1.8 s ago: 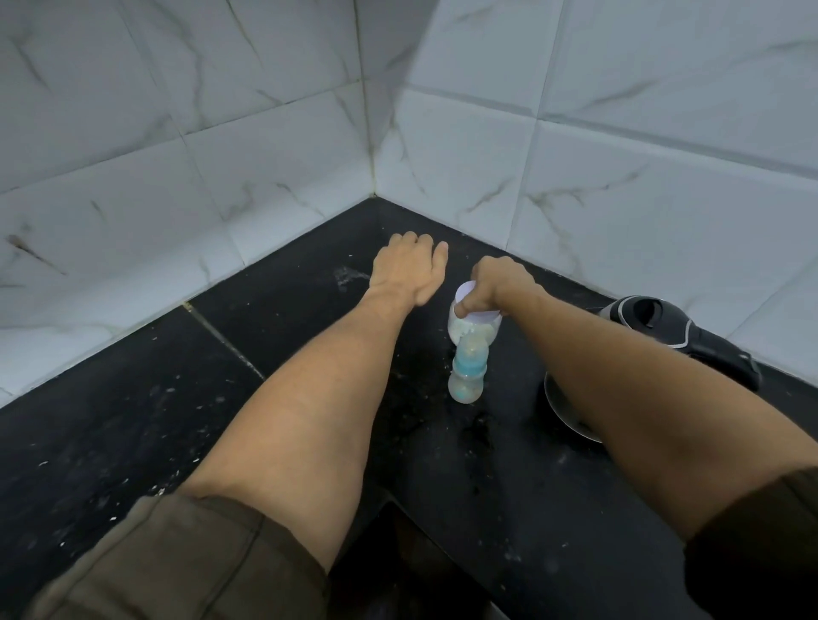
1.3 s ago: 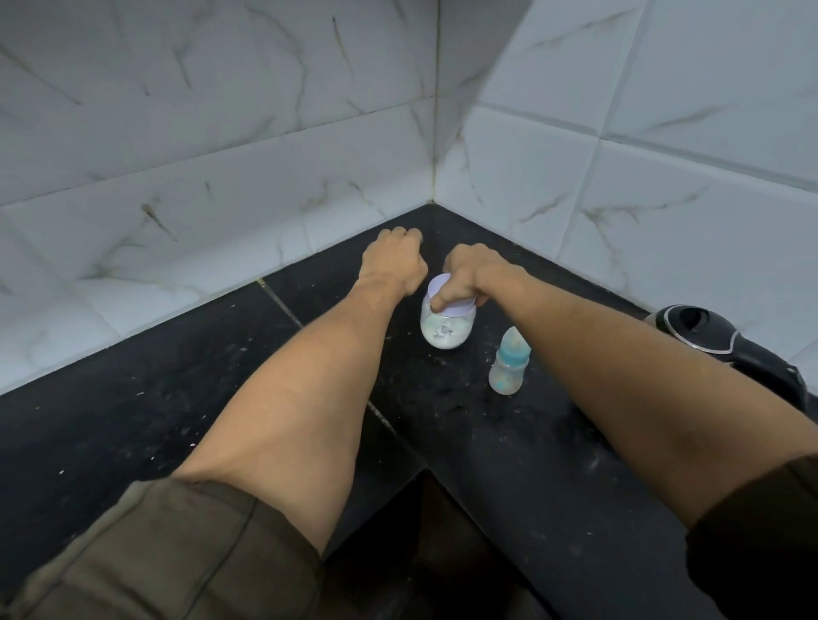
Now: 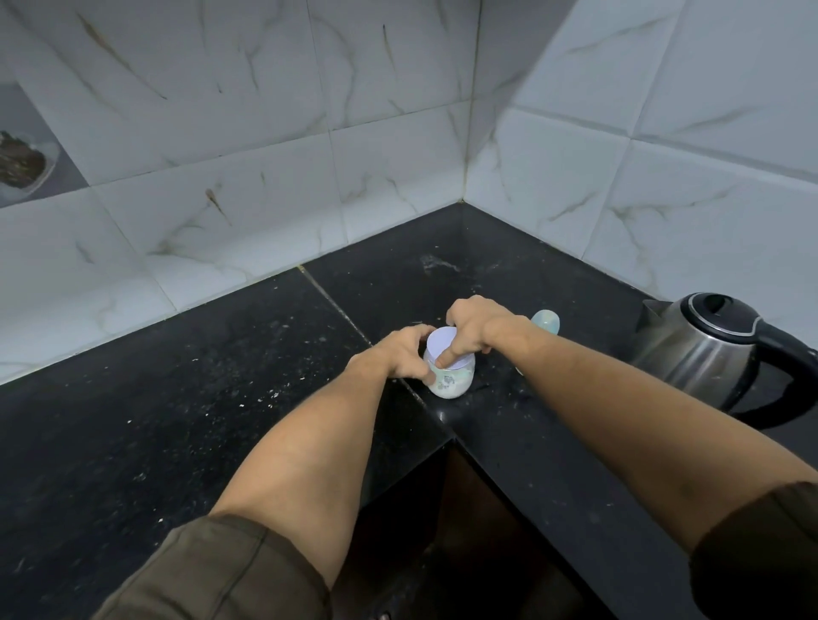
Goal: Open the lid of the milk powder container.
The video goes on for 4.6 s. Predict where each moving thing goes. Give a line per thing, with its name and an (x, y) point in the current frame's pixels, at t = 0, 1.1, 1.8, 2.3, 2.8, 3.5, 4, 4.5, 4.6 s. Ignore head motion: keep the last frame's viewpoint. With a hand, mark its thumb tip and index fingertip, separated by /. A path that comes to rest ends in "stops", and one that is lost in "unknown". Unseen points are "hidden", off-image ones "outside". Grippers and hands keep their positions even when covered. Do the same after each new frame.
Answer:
lavender jar lid: (449, 346) (451, 346) (451, 346) (449, 346) (450, 347) (448, 344) (441, 290) (422, 301) (418, 314)
left hand: (429, 384)/(434, 340) (467, 382)/(448, 347) (467, 384)/(449, 352) (469, 384)/(451, 350) (468, 384)/(450, 350) (467, 384)/(448, 353) (463, 386)/(445, 339) (402, 300)/(384, 295) (395, 289)/(386, 288)
right hand: (440, 366)/(459, 339) (449, 360)/(447, 316) (448, 364)/(460, 336) (455, 365)/(446, 337) (466, 362)/(439, 333) (457, 371)/(453, 339) (440, 310)/(429, 265) (414, 321)/(427, 299) (418, 332)/(427, 311)

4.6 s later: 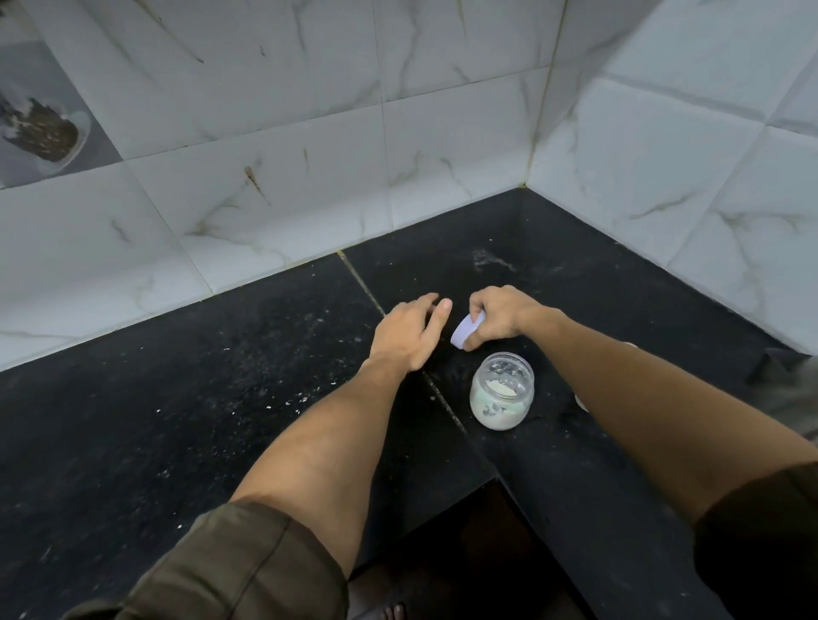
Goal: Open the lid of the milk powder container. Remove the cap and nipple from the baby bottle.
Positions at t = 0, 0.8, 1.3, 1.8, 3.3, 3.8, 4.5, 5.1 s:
lavender jar lid: (467, 329) (476, 349) stops
clear baby bottle: (582, 400) (582, 400) (582, 400) (621, 392) (628, 435) (629, 440) stops
clear bottle cap: (632, 361) (632, 361) (628, 363) (670, 361) (695, 521) stops
bottle nipple with teal ring: (612, 374) (612, 374) (612, 374) (641, 372) (645, 401) (644, 407) (645, 412) (634, 406)
left hand: (443, 300)/(433, 294) (494, 279)/(490, 271) (596, 322)/(600, 297) (666, 406)/(638, 359) (672, 432)/(638, 400) (665, 439)/(635, 403) (665, 428)/(618, 339) (645, 457)/(627, 419)
right hand: (465, 351)/(478, 325) (528, 321)/(539, 305) (618, 381)/(617, 339) (650, 373)/(659, 356) (710, 545)/(705, 503) (696, 540)/(685, 473) (709, 393)/(690, 380) (619, 423)/(652, 409)

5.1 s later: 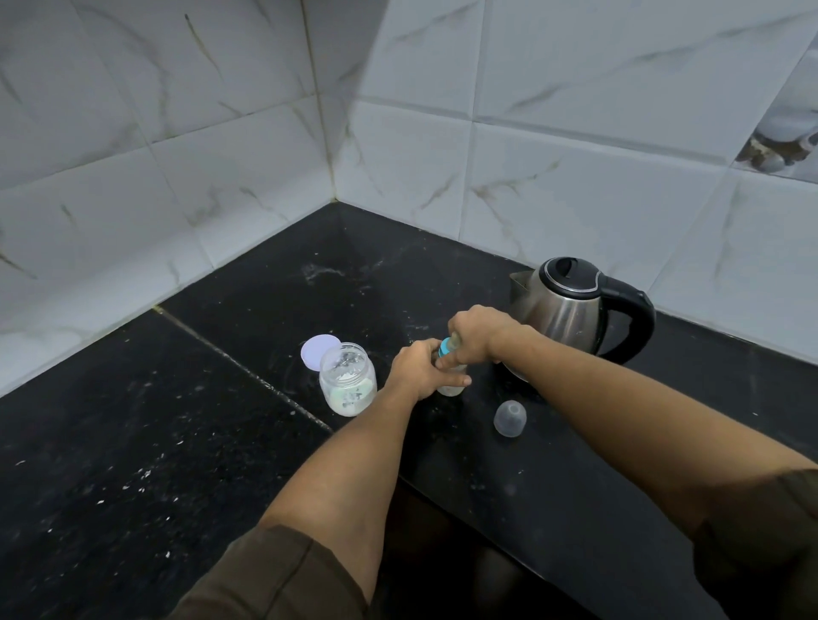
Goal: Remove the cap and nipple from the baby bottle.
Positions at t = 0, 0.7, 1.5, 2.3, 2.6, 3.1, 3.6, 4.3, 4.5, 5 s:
bottle nipple with teal ring: (447, 348) (452, 354) (449, 354) (452, 353) (449, 353) (451, 353) (449, 333) (480, 424) (475, 443) (481, 446)
left hand: (466, 383)/(449, 361) (463, 384)/(448, 362) (462, 386)/(446, 362) (462, 385)/(445, 365) (460, 386)/(445, 363) (460, 385)/(444, 365) (465, 386)/(448, 359) (470, 317)/(428, 288) (455, 309)/(426, 284) (371, 288)/(349, 272)
right hand: (440, 365)/(460, 345) (451, 358)/(460, 330) (458, 363)/(447, 343) (443, 359)/(453, 336) (450, 361)/(447, 335) (440, 359)/(458, 335) (451, 345)/(448, 316) (486, 441)/(479, 410) (485, 459)/(475, 426) (410, 351)/(412, 351)

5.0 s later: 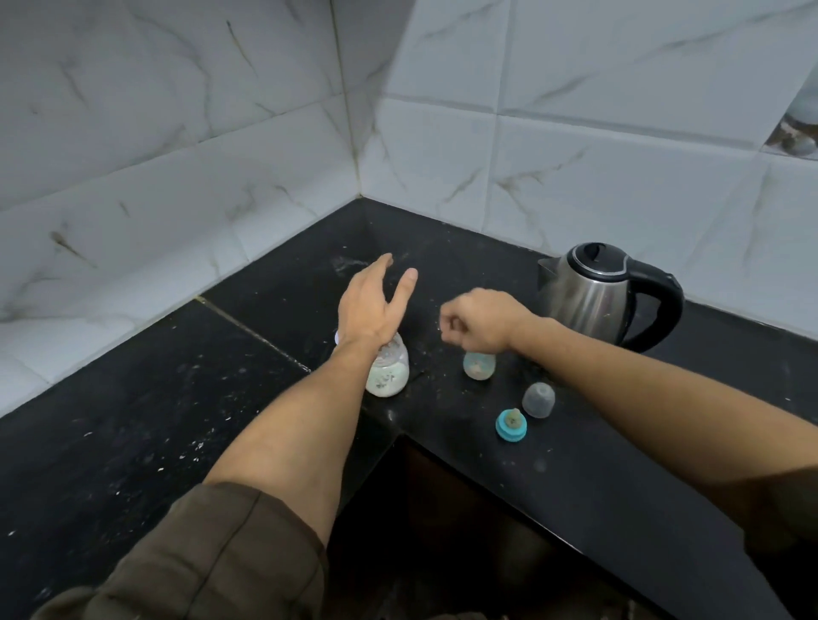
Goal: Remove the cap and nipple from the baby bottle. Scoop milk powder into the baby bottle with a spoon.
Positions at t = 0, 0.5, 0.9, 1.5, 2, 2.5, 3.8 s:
clear milk powder jar: (387, 367) (379, 364) (374, 347) (368, 302) (364, 301) (376, 295) (385, 283)
left hand: (407, 271)/(384, 258) (391, 387)/(361, 336) (396, 371)/(372, 334) (391, 327)/(361, 283) (392, 325)/(359, 279) (399, 318)/(371, 277) (409, 306)/(382, 263)
right hand: (444, 332)/(445, 332) (405, 325)/(388, 335) (401, 357)/(405, 351) (385, 348)/(394, 336) (388, 319)/(389, 311) (401, 295)/(404, 290) (411, 286)/(402, 276)

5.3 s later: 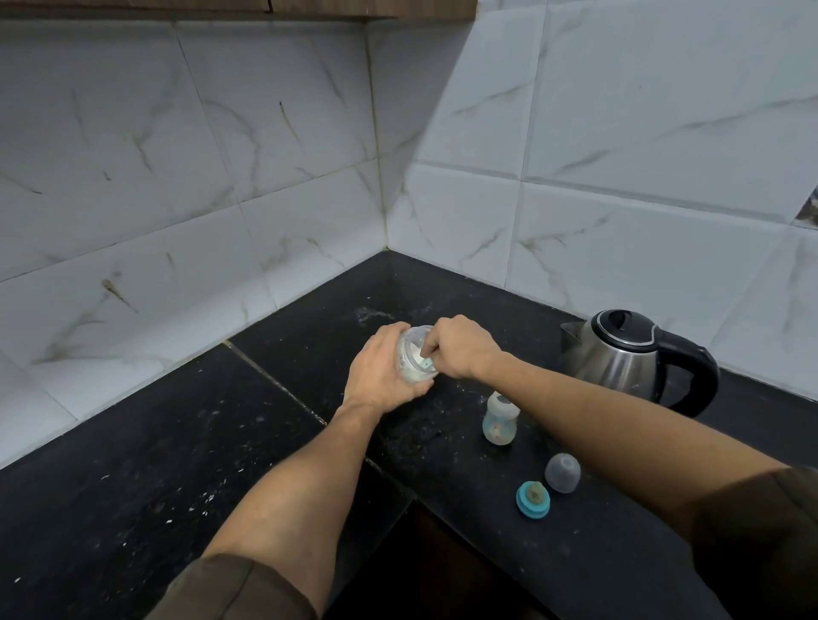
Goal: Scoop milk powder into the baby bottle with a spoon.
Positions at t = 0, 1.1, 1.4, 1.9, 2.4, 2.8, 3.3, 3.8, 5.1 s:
clear milk powder jar: (415, 354) (399, 347) (397, 384) (398, 407) stops
clear baby bottle: (501, 421) (501, 421) (501, 421) (501, 421) (501, 421) (503, 418) (505, 413) (501, 392) (488, 409)
small pale measuring scoop: (423, 358) (409, 341) (416, 350) (419, 364) (471, 335) (520, 362) (526, 384) (515, 363) (507, 335)
left hand: (435, 381)/(408, 331) (421, 374)/(387, 334) (417, 402)/(383, 365) (419, 426)/(382, 385) (480, 392)/(404, 310) (523, 437)/(470, 367) (519, 421)/(499, 396) (515, 397)/(495, 372) (506, 381)/(457, 351)
right hand: (440, 357)/(421, 357) (439, 342)/(431, 340) (443, 350)/(439, 348) (448, 362)/(444, 360) (501, 339)/(495, 335) (554, 373)/(549, 365) (557, 389)/(548, 385) (547, 384)/(537, 377) (539, 338)/(530, 334)

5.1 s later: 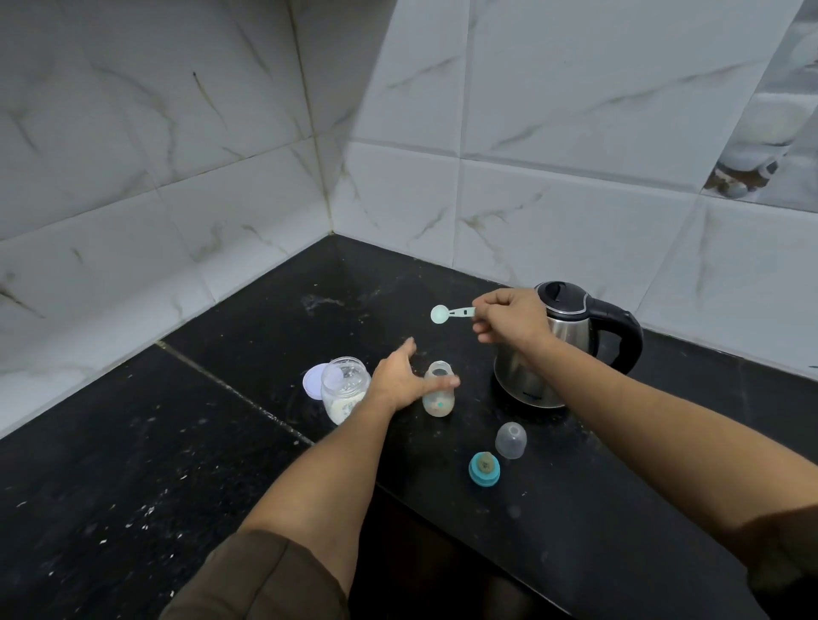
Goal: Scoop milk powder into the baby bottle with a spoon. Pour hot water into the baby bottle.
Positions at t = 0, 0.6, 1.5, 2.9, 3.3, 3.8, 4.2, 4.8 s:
clear baby bottle: (438, 390) (438, 390) (438, 390) (438, 390) (438, 390) (438, 390) (442, 390) (438, 342)
small pale measuring scoop: (451, 313) (349, 361) hidden hidden hidden hidden hidden hidden
steel electric kettle: (550, 343) (550, 343) (550, 343) (550, 343) (556, 357) (531, 325) (516, 327) (520, 320)
left hand: (452, 359)/(405, 333) (315, 271)/(294, 269) (324, 290)/(306, 289) (525, 293)/(507, 302) (517, 301)/(521, 316) (471, 350)/(431, 327) (456, 403)/(430, 376) (451, 345)/(429, 334)
right hand: (481, 314)/(472, 311) (362, 340)/(350, 345) (348, 363)/(350, 361) (585, 294)/(608, 334) (588, 299)/(611, 339) (564, 255)/(592, 292) (530, 255)/(562, 287) (512, 246)/(555, 264)

